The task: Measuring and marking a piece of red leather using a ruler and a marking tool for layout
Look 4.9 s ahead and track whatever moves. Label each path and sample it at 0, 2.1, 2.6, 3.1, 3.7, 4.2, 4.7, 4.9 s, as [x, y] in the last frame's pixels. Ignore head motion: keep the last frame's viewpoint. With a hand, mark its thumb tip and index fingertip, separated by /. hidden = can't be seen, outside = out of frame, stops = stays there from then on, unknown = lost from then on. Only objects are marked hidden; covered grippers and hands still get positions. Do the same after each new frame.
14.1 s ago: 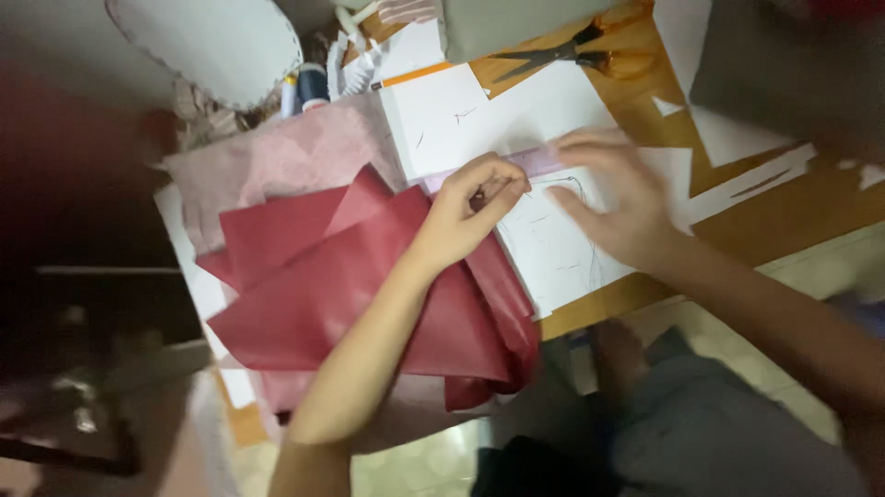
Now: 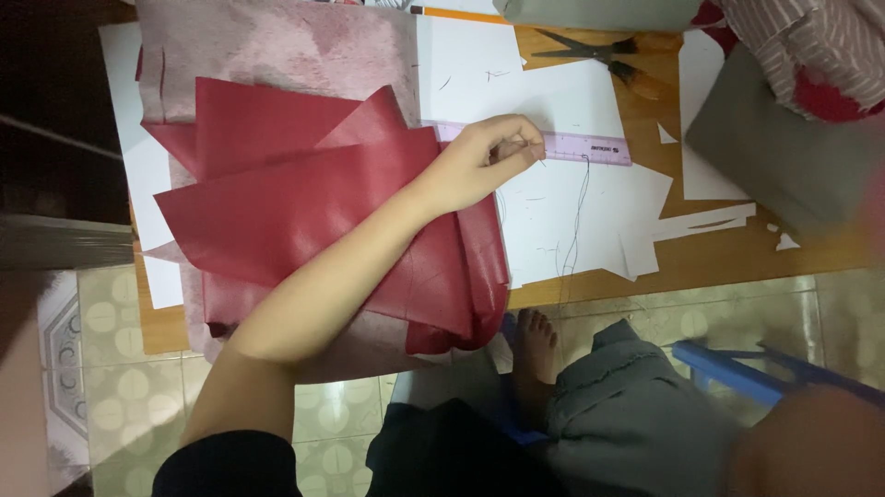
sewing needle: [542, 162] [540, 162] [552, 143] [550, 132] [555, 147] [555, 155] stops
black thread: [579, 214] [577, 217] [585, 206] [581, 195] [584, 222] [574, 221] [578, 235] [576, 234]
left hand: [538, 153]/[540, 157] [535, 156]/[540, 156] [541, 148]/[547, 149] [538, 136]/[541, 139] [545, 148]/[548, 147] [546, 153]/[548, 151] [554, 139]/[557, 150] [554, 139]/[560, 150]

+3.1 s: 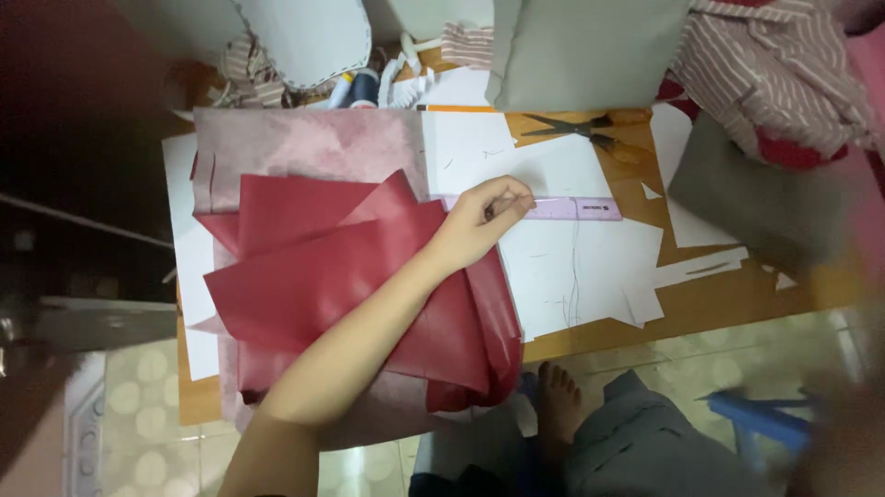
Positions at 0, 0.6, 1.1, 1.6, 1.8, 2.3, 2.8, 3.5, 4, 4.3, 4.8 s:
sewing needle: [539, 200] [546, 212] [547, 219] [547, 219] [548, 219] [551, 224] [546, 226] [545, 228] [554, 222] [552, 223] [546, 223]
black thread: [574, 253] [581, 277] [571, 276] [575, 288] stops
left hand: [530, 204]/[533, 206] [537, 213]/[540, 212] [538, 218]/[541, 216] [543, 206]/[548, 214] [544, 206]/[550, 215] [546, 211]/[551, 220] [539, 219]/[535, 229] [542, 221]/[537, 233] [550, 221]/[549, 230] [547, 219]/[550, 226] [540, 207]/[545, 216]

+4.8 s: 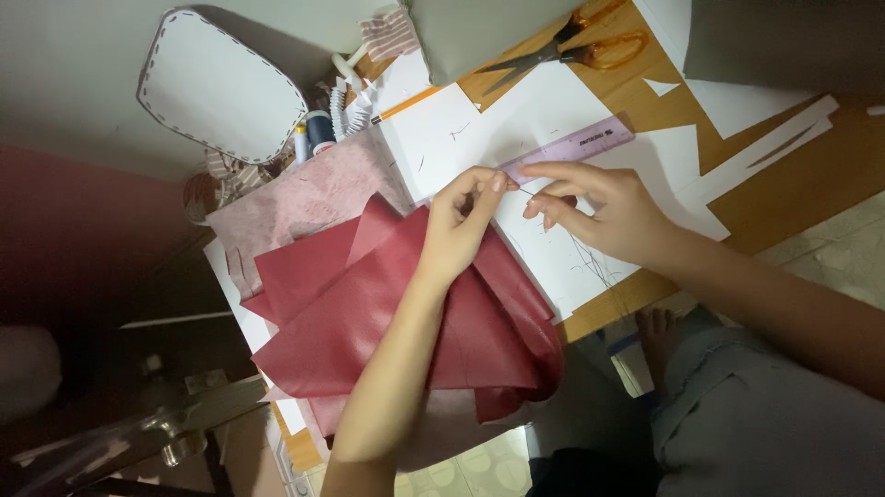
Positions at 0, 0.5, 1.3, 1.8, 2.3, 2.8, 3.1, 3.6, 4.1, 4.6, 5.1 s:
left hand: [505, 175]/[518, 180] [514, 179]/[525, 185] [513, 181]/[524, 184] [520, 189]/[527, 191] [525, 192]/[533, 192] [513, 186]/[523, 183] [517, 186]/[525, 181] [525, 192]/[533, 187] [524, 190]/[533, 186] [527, 195]/[536, 189] [528, 203]/[530, 192]
right hand: [538, 205]/[522, 171] [543, 191]/[530, 179] [537, 196]/[523, 182] [548, 186]/[534, 174] [549, 182]/[536, 170] [551, 177]/[541, 163] [544, 189]/[537, 159] [546, 188]/[531, 175] [548, 185]/[534, 173] [547, 184]/[534, 177] [548, 182]/[534, 186]

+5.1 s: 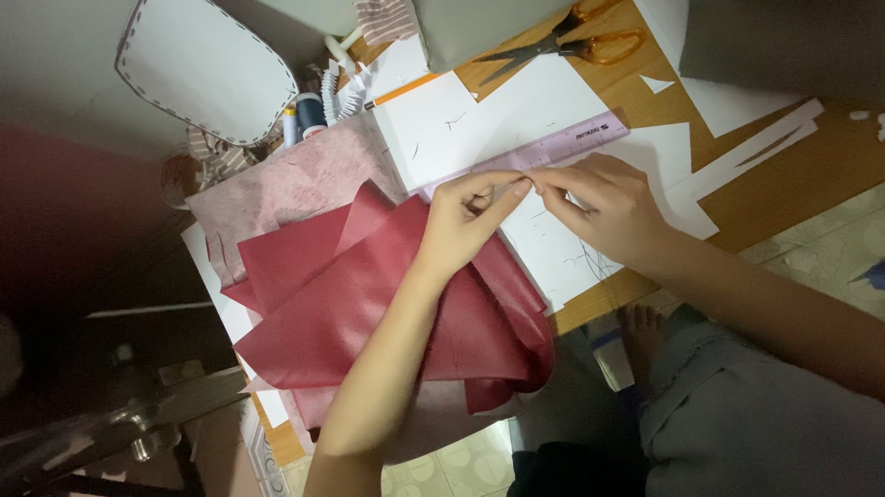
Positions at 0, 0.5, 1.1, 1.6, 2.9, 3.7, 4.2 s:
left hand: [526, 195]/[528, 183] [524, 193]/[525, 181] [523, 193]/[525, 180] [522, 193]/[525, 181] [522, 192]/[529, 183] [511, 179]/[518, 185] [526, 197]/[533, 195]

